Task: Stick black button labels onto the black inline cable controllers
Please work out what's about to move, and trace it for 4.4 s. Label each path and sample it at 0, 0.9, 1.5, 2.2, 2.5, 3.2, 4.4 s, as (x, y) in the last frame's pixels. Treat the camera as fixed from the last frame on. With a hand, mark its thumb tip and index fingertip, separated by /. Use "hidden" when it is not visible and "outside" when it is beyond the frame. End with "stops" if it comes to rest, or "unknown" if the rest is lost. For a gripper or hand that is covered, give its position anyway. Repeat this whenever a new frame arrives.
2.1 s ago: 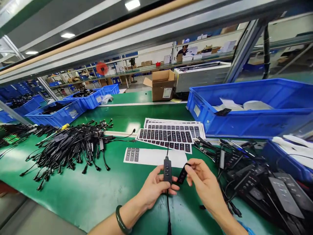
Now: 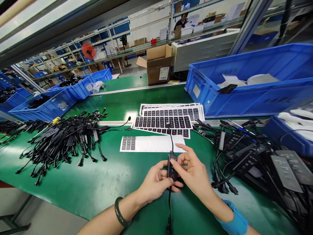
black inline cable controller: (172, 168) (170, 166) (200, 129) hidden hidden hidden hidden
black inline cable controller: hidden hidden hidden hidden hidden (166, 161) (170, 166)
black button label: (133, 144) (133, 144) (133, 144) (157, 149) (162, 152) (177, 160) (172, 167)
left hand: (181, 180)/(177, 165) (173, 167)/(175, 171) (171, 174)/(162, 152) (120, 135)/(118, 131) (99, 132)/(98, 131) (175, 177)/(169, 156) (179, 181)/(175, 160)
right hand: (172, 159)/(174, 149) (168, 163)/(165, 150) (195, 132)/(195, 126) (163, 145)/(165, 142) unknown

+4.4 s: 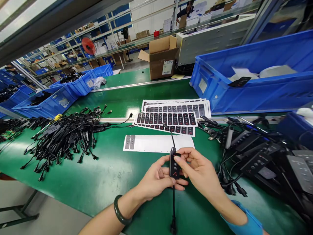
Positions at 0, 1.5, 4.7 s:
black button label: (132, 142) (132, 142) (172, 163)
left hand: (183, 181)/(179, 159) (186, 183)/(183, 173) (121, 140)/(117, 139)
right hand: (175, 156)/(176, 156) (166, 167)/(167, 154) (179, 160)/(178, 160)

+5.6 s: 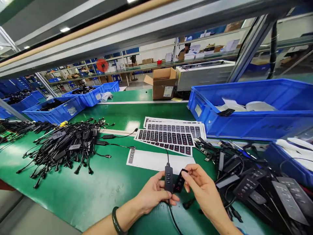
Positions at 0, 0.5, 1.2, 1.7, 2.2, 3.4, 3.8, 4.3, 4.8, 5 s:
black inline cable controller: (169, 180) (172, 184) (173, 185) (173, 185) (173, 183) hidden hidden hidden hidden hidden
black button label: (180, 180) (174, 185) (174, 185) (174, 186) (174, 181) hidden hidden hidden hidden hidden
black inline cable controller: (109, 137) (109, 137) (109, 137) (109, 137) (109, 137) (109, 137) (109, 137) (110, 137) (124, 130) (154, 158)
black button label: (132, 156) (132, 156) (132, 156) (132, 156) (132, 156) (132, 156) (132, 164) (156, 166) (189, 168) (190, 167)
left hand: (177, 197)/(175, 176) (182, 202)/(180, 181) (182, 201)/(181, 180) (183, 201)/(182, 182) (183, 201)/(182, 194) (173, 193)/(167, 169) (170, 193)/(169, 170) (114, 134)/(111, 131) (125, 132)/(124, 129) (163, 166)/(159, 153)
right hand: (182, 171)/(185, 173) (175, 175)/(176, 176) (174, 174)/(175, 176) (173, 175)/(175, 175) (167, 183)/(168, 172) (181, 154)/(178, 152) (131, 159)/(129, 161) unknown

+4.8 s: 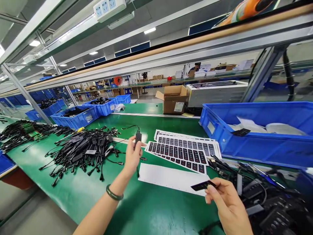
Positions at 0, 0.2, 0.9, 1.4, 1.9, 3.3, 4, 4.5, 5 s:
black inline cable controller: (138, 140) (167, 170) (188, 203) (187, 203) (188, 203) (188, 207) (185, 202) (218, 190) hidden
black button label: (203, 185) (205, 184) (190, 203) (190, 202) (189, 203) (189, 206) (187, 199) (219, 191) hidden
white label backing strip: (174, 179) (174, 179) (174, 179) (174, 179) (174, 179) (174, 179) (174, 179) (161, 186) (168, 172)
left hand: (140, 141)/(138, 138) (176, 178)/(171, 165) (202, 226)/(198, 199) (201, 225)/(197, 197) (201, 225)/(197, 197) (200, 221)/(198, 203) (192, 202)/(196, 210) (180, 198)/(180, 182) (170, 179)/(173, 175)
right hand: (208, 185)/(209, 183) (212, 184)/(211, 182) (188, 192)/(190, 193) (189, 191)/(191, 193) (189, 191)/(191, 193) (188, 195)/(194, 181) (189, 189)/(183, 190) (226, 181)/(216, 165) (185, 188)/(176, 173)

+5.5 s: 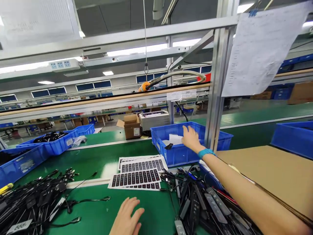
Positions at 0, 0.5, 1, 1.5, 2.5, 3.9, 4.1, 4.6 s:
left hand: (133, 220)/(143, 211) outside outside outside outside outside outside outside
right hand: (174, 134)/(174, 130) outside/(182, 231) (202, 208)/(199, 198) outside (211, 207)/(220, 206) outside (184, 216)/(191, 198) outside

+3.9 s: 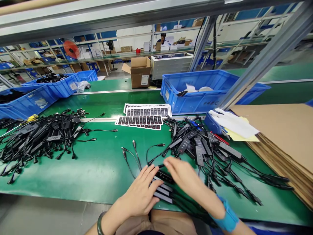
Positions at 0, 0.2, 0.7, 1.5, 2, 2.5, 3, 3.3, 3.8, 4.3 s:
bundle of black cable controllers: (161, 185) (161, 186) (161, 185) (161, 184) (159, 183) (179, 147) hidden hidden outside hidden
left hand: (156, 199)/(163, 184) (159, 200)/(164, 177) (158, 202)/(164, 179) (155, 201)/(165, 175) (159, 200)/(159, 165) (164, 177)/(164, 167) (306, 163)/(307, 162) outside outside (183, 136)/(187, 136)
right hand: (166, 161)/(164, 162) (178, 144)/(188, 134) (168, 173)/(160, 171) (178, 166)/(167, 153) (160, 195)/(163, 166) (185, 139)/(168, 148) unknown

